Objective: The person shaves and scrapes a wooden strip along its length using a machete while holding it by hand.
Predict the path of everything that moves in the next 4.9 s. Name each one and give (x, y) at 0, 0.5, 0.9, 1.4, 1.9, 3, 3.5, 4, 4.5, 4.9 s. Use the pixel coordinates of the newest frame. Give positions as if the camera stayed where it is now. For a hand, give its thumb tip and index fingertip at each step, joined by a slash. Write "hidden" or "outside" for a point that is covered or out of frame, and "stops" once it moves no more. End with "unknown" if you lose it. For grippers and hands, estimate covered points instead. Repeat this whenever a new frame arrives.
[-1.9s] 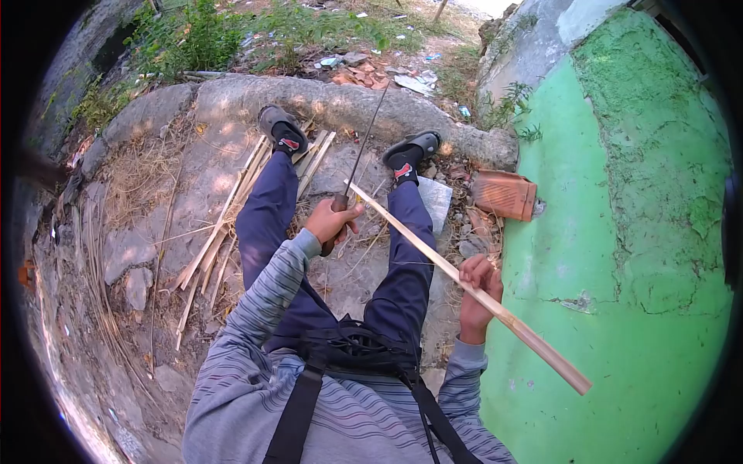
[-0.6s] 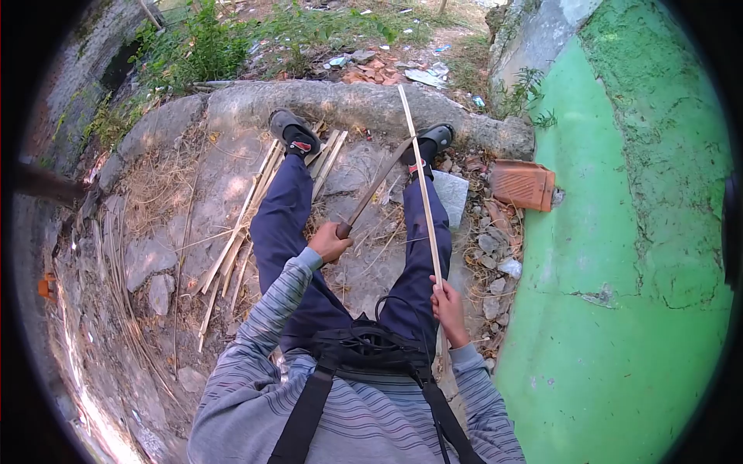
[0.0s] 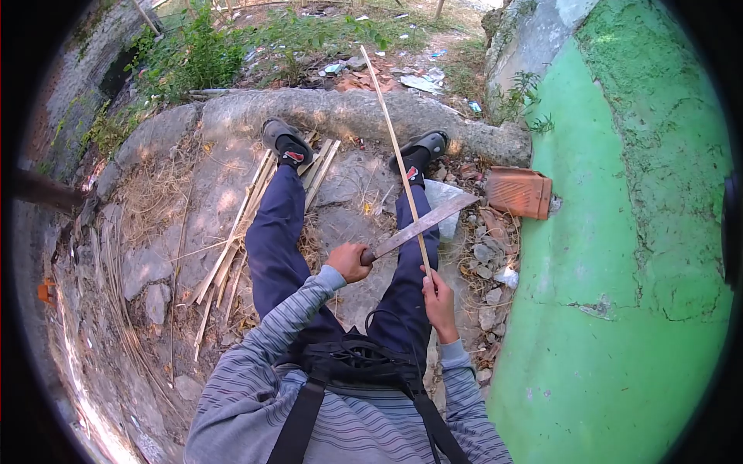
machete with dark handle: (411, 231) (416, 216) (414, 209) (418, 189) (408, 187) (325, 150) (299, 141) (279, 150) (269, 140) (251, 139)
long pale wooden strip: (406, 186) (409, 171) (389, 165) (399, 169) (360, 156) (316, 167) (302, 174) (303, 197) (293, 201) (303, 231)
left hand: (367, 264)/(366, 256) (363, 254)/(366, 243) (355, 249)/(359, 238) (353, 240)/(355, 230) (347, 239)/(346, 230) (295, 206)/(292, 197) (274, 197)/(271, 189) (255, 195)/(250, 187) (251, 192)/(244, 183) (234, 190)/(230, 183)
right hand: (427, 278)/(425, 267) (430, 280)/(429, 267) (428, 282)/(430, 266) (437, 300)/(439, 279) (416, 289)/(420, 267) (377, 266)/(376, 246) (368, 266)/(366, 245) (390, 296)/(386, 274) (380, 298)/(375, 276) (400, 329)/(396, 307)

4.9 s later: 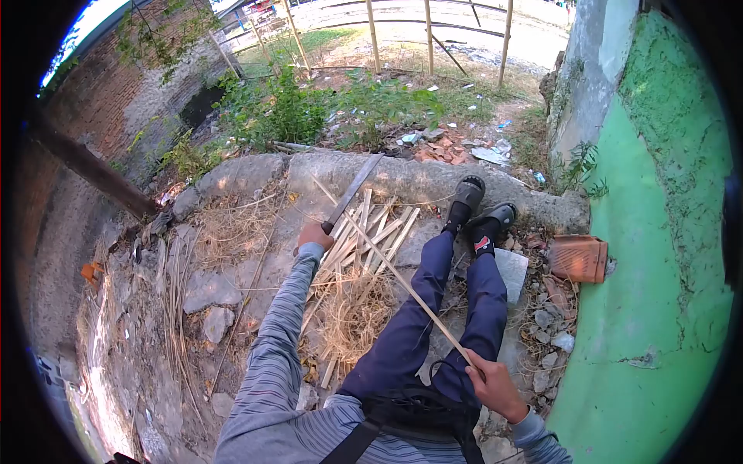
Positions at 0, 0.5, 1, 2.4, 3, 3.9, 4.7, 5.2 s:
machete with dark handle: (348, 196) (302, 205) (388, 240) (403, 243) (399, 230) (416, 231) (446, 222) (463, 260)
long pale wooden strip: (398, 276) (433, 288) (403, 256) (410, 255) (427, 211) (421, 220) (454, 215) (431, 214)
left hand: (328, 237)/(324, 231) (297, 242)/(291, 241) (363, 284)/(362, 278) (386, 288)/(379, 285) (380, 279)/(371, 280) (393, 280)/(386, 280) (410, 265)/(406, 261) (416, 295)/(416, 288)
right hand: (469, 364)/(468, 346) (519, 403)/(518, 384) (444, 317)/(435, 306) (428, 284)/(416, 288) (446, 263)/(431, 259) (444, 267)/(428, 267) (470, 269)/(459, 269) (463, 278)/(464, 275)

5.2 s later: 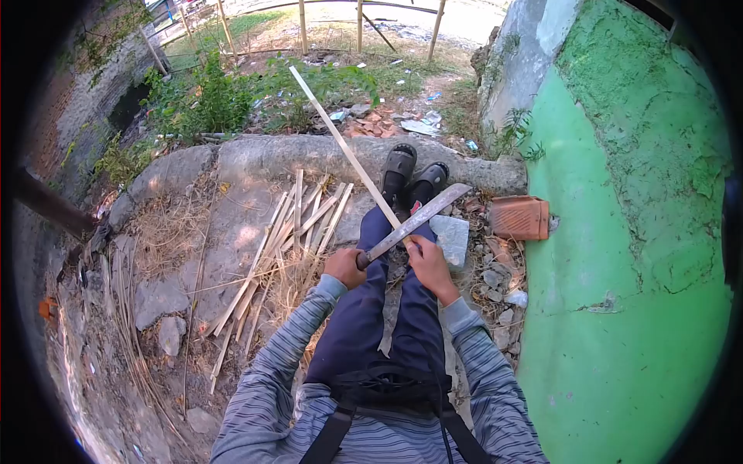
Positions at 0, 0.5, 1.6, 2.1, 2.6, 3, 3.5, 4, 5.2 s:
machete with dark handle: (406, 227) (413, 246) (391, 232) (408, 239) (405, 244) (381, 217) (397, 247) (397, 238) (357, 211)
long pale wooden strip: (369, 183) (382, 202) (374, 225) (382, 225) (394, 239) (388, 249) (392, 250) (388, 238) (397, 273)
left hand: (363, 268)/(363, 261) (369, 283)/(371, 274) (358, 272)/(359, 264) (367, 277)/(369, 267) (369, 278)/(367, 270) (348, 257)/(345, 250) (358, 275)/(356, 267) (361, 268)/(358, 260) (326, 242)/(320, 233)
right hand: (409, 244)/(410, 242) (419, 279)/(418, 278) (423, 294)/(426, 290) (433, 304)/(435, 298) (448, 328)/(449, 322) (451, 350)/(453, 343) (447, 344)/(449, 336) (445, 331)/(447, 323) (478, 375)/(479, 367)

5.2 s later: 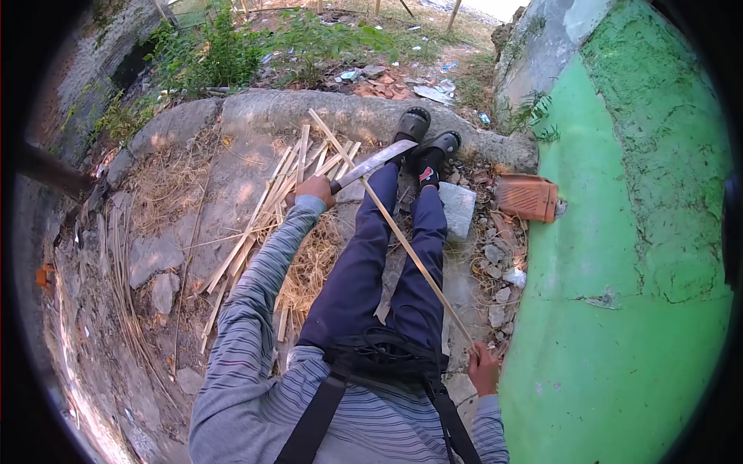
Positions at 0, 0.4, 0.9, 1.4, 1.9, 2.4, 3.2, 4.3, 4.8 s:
machete with dark handle: (365, 168) (304, 145) (325, 147) (403, 194) (423, 209) (407, 184) (391, 159) (413, 206) (418, 203)
long pale wooden strip: (401, 237) (420, 255) (428, 189) (412, 190) (413, 177) (412, 198) (416, 214) (401, 199) (405, 197)
left hand: (329, 199)/(324, 189) (283, 180)/(275, 172) (311, 193)/(309, 191) (359, 232)/(357, 227) (370, 241)/(369, 233) (365, 222)/(362, 218) (357, 206)/(353, 201) (364, 238)/(362, 234) (373, 239)/(374, 232)
right hand: (473, 352)/(475, 344) (497, 381)/(499, 371) (458, 301)/(450, 297) (431, 248)/(414, 249) (431, 233)/(417, 237) (432, 251)/(418, 258) (446, 279)/(430, 285) (424, 258)/(414, 266) (426, 254)/(415, 262)

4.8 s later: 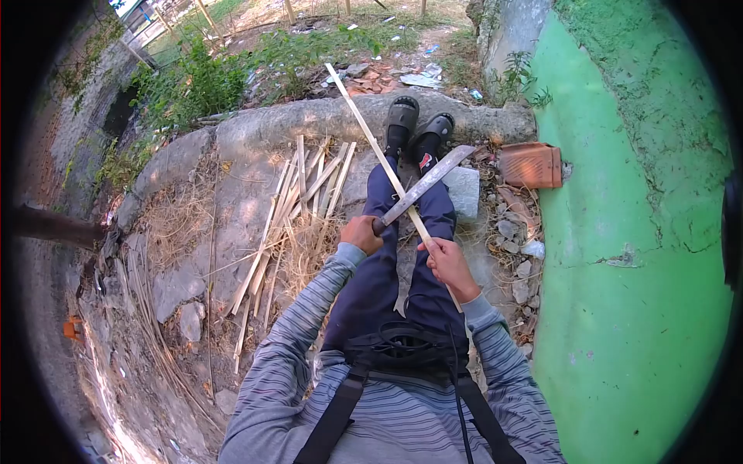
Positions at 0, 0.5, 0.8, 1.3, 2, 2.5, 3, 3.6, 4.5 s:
machete with dark handle: (416, 191) (414, 183) (424, 194) (415, 198) (389, 181) (373, 174) (330, 161) (355, 169) (354, 164)
long pale wooden strip: (398, 188) (402, 185) (409, 188) (399, 201) (393, 203) (403, 224) (411, 234) (396, 222) (397, 219)
left hand: (377, 235)/(377, 228) (372, 224)/(372, 214) (379, 229)/(378, 218) (374, 234)/(372, 228) (356, 225)/(350, 217) (343, 218)/(336, 210) (310, 202)/(304, 196) (327, 209)/(319, 205) (328, 210)/(321, 204)
right hand: (430, 242)/(420, 251) (441, 252)/(432, 262) (455, 266)/(446, 275) (451, 275)/(443, 283) (453, 287)/(447, 294) (478, 310)/(472, 316) (504, 326)/(499, 334) (481, 301)/(479, 302) (481, 304)/(478, 307)

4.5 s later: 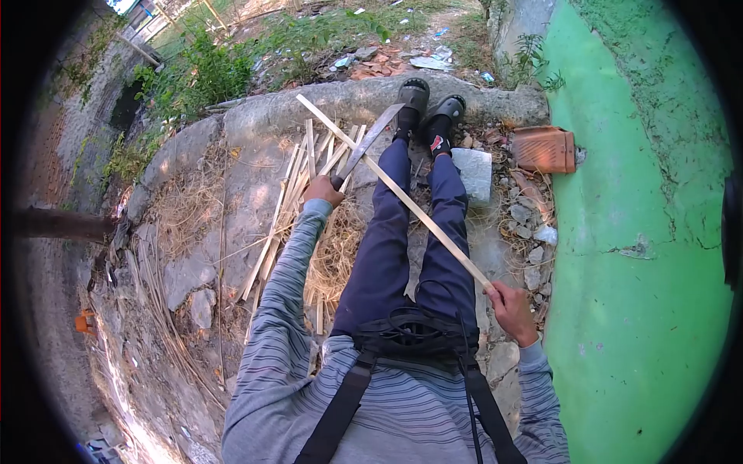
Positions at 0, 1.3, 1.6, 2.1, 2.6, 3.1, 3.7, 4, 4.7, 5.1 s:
machete with dark handle: (362, 146) (317, 143) (320, 143) (284, 164) (389, 155) (427, 185) (396, 184) (414, 192) (453, 237) (458, 227)
long pale wooden strip: (406, 202) (424, 218) (421, 214) (491, 127) (445, 164) (447, 182) (446, 179) (451, 171) (460, 189) (464, 187)
left hand: (337, 194)/(329, 187) (300, 184)/(291, 179) (302, 187)/(293, 181) (288, 209)/(287, 210) (373, 217)/(361, 219) (404, 238)/(393, 238) (382, 245)/(366, 251) (390, 249)/(371, 250) (417, 266)/(407, 258) (414, 255)/(411, 248)
right hand: (492, 290)/(489, 294) (538, 308)/(537, 308) (542, 302)/(541, 303) (568, 276)/(564, 269) (455, 220)/(444, 215) (459, 218)/(443, 213) (459, 255)/(448, 252) (466, 240)/(450, 239) (471, 256)/(463, 260) (474, 256)/(467, 261)

